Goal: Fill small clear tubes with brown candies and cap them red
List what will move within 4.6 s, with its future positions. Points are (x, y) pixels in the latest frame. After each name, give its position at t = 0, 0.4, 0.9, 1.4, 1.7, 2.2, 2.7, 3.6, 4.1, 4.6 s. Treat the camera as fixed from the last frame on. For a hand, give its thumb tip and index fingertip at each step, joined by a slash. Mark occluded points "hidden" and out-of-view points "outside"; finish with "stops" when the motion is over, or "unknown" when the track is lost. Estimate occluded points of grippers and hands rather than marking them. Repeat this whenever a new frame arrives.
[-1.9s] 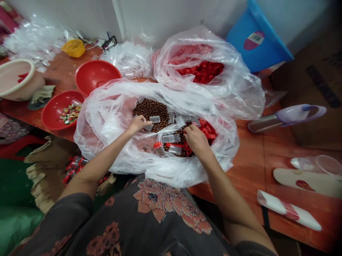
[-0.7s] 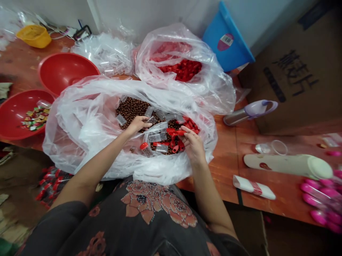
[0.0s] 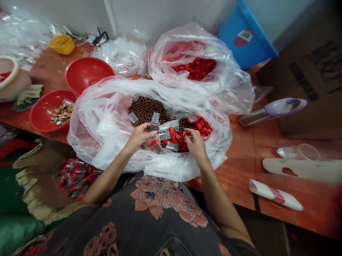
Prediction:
small clear tube: (153, 127) (156, 134) (163, 139) (165, 144) (165, 144) (164, 145) (166, 142) (165, 145) (149, 130) (147, 133)
small red spoon: (180, 135) (170, 132) (180, 136) (176, 140) (172, 141) (173, 143) (173, 137) (166, 128) (162, 124) (158, 125)
red cap: (185, 133) (186, 132) (187, 132) (181, 138) (175, 141) (176, 143) (176, 141) (165, 137) (149, 122) (147, 125)
left hand: (158, 133)/(157, 127) (161, 139)/(161, 131) (167, 145)/(169, 139) (169, 150)/(173, 144) (170, 150)/(173, 143) (170, 152)/(173, 145) (172, 143)/(175, 141) (163, 127)/(173, 135) (142, 113)/(155, 117) (137, 115)/(151, 126)
right hand: (187, 136)/(184, 130) (172, 134)/(172, 128) (184, 135)/(184, 125) (183, 139)/(182, 134) (177, 144)/(175, 137) (177, 144)/(172, 138) (169, 152)/(168, 132) (162, 151)/(162, 135) (173, 124)/(167, 121) (158, 121)/(156, 121)

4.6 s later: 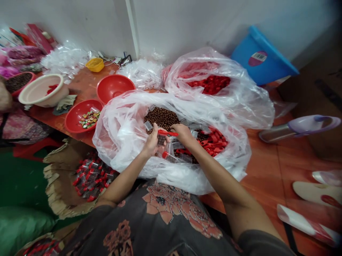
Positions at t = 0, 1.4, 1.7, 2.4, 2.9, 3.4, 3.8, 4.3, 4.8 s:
small clear tube: (161, 140) (167, 146) (173, 148) (170, 162) (171, 154) stops
small clear tube: hidden hidden hidden hidden (161, 128) (170, 128) (175, 127) (173, 123) (177, 130)
small red spoon: (172, 134) (178, 136) (180, 139) (185, 145) (188, 149) stops
red cap: (162, 132) (167, 138) (174, 140) (172, 156) (165, 150) stops
left hand: (155, 122)/(166, 133) (164, 129)/(173, 142) (164, 128)/(175, 148) (169, 135)/(170, 136) (165, 128)/(162, 127) (174, 127)/(171, 128) (182, 127)/(179, 125) (174, 127)/(171, 123) (178, 134)/(176, 128)
right hand: (172, 129)/(169, 130) (179, 146)/(181, 132) (169, 156)/(174, 135) (167, 169)/(172, 152) (202, 145)/(199, 145) (194, 149)/(200, 146) (197, 153)/(196, 154) (196, 149)/(199, 139) (206, 142)/(201, 135)

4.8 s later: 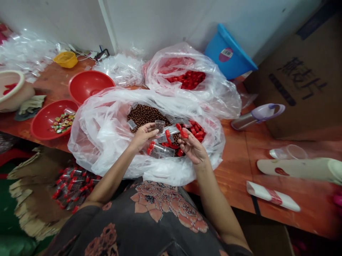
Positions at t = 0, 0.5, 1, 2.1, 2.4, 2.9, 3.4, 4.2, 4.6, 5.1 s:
small clear tube: (159, 127) (156, 135) (156, 141) (161, 147) (162, 150) (162, 150) (164, 155) (164, 154) (162, 157) (159, 162)
red cap: (184, 134) hidden hidden (169, 146) (170, 149) (170, 148) (166, 148) (165, 147) (163, 149) (160, 155)
left hand: (160, 130)/(159, 124) (158, 139)/(156, 135) (158, 144)/(159, 137) (167, 153)/(170, 146) (167, 156)/(171, 154) (167, 156)/(170, 155) (164, 141)/(171, 145) (159, 138)/(172, 143) (160, 141)/(168, 142) (162, 139)/(164, 142)
right hand: (187, 136)/(183, 130) (182, 138)/(179, 136) (166, 147)/(166, 145) (165, 157)/(165, 140) (168, 158)/(165, 142) (172, 155)/(167, 143) (160, 161)/(163, 143) (160, 159)/(163, 142) (158, 161)/(162, 143) (157, 172)/(161, 151)

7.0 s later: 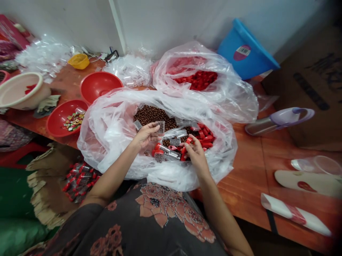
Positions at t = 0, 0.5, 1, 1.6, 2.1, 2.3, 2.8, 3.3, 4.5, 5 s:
small clear tube: (159, 129) (164, 135) (165, 146) (168, 149) (168, 149) (171, 153) (168, 160) (169, 161) hidden hidden
small red spoon: (177, 146) (182, 139) (178, 138) (170, 142) (170, 141) (169, 142) hidden hidden hidden hidden
red cap: (189, 142) (194, 141) (185, 142) (177, 146) (177, 146) (177, 147) (165, 148) (170, 154) hidden hidden
bunch of red-capped candy tubes: (166, 153) (166, 153) hidden hidden hidden hidden hidden hidden (164, 153) (160, 148)
left hand: (161, 127)/(160, 125) (166, 139)/(165, 133) (170, 150)/(171, 144) (175, 154)/(177, 147) (174, 154)/(177, 147) (174, 148)/(176, 149) (162, 135)/(179, 148) (171, 147)/(176, 147) (160, 161)/(166, 147) (159, 156)/(158, 140)
right hand: (186, 143)/(189, 135) (189, 140)/(193, 141) (187, 143)/(185, 134) (180, 150)/(177, 142) (175, 156)/(175, 142) (168, 159)/(176, 142) (166, 165)/(168, 153) (165, 167)/(169, 149) (171, 156)/(168, 147) (180, 151)/(183, 141)

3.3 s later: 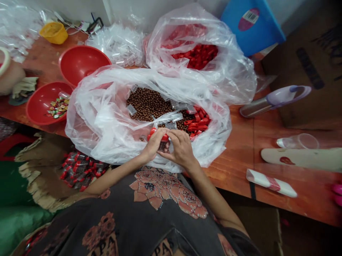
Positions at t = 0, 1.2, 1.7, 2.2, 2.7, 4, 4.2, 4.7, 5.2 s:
small clear tube: hidden hidden hidden hidden hidden (162, 104) (164, 105) (154, 105) (152, 105)
bunch of red-capped candy tubes: hidden (160, 137) (156, 132) hidden hidden hidden hidden hidden hidden
left hand: (166, 130)/(171, 130) (155, 145)/(161, 131) (154, 140)/(153, 124) unknown
right hand: (160, 150)/(164, 132) (166, 140)/(163, 131) (175, 135)/(178, 124) (181, 134)/(186, 127) (168, 136)/(173, 130) (193, 127)/(190, 120) (187, 127)/(185, 120) (185, 125)/(185, 121) (184, 126)/(184, 122)

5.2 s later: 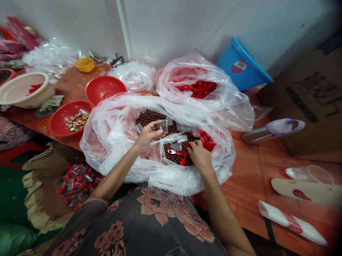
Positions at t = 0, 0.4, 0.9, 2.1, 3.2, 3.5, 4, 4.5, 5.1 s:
small clear tube: (162, 127) (161, 126) (159, 131) (162, 126) (168, 155) (169, 156) (168, 152) (168, 156) (149, 140)
small red spoon: (176, 152) (176, 152) (176, 152) (176, 152) (178, 151) (177, 152) (175, 147) (173, 151) (161, 131)
red cap: hidden (196, 142) (196, 151) (188, 149) (189, 145) (188, 153) (178, 154) (169, 149) (149, 132)
left hand: (164, 130)/(162, 123) (163, 131)/(162, 124) (163, 133)/(161, 129) (164, 130)/(163, 124) (171, 160)/(174, 154) (172, 162)/(175, 155) (173, 158)/(175, 149) (165, 140)/(173, 142) (145, 127)/(156, 127)
right hand: (189, 147)/(189, 143) (194, 142)/(195, 140) (204, 140)/(202, 137) (191, 151)/(188, 146) (186, 151)/(190, 138) (182, 152)/(186, 148) (170, 160)/(172, 145) (163, 160)/(167, 145) (163, 132)/(160, 132)

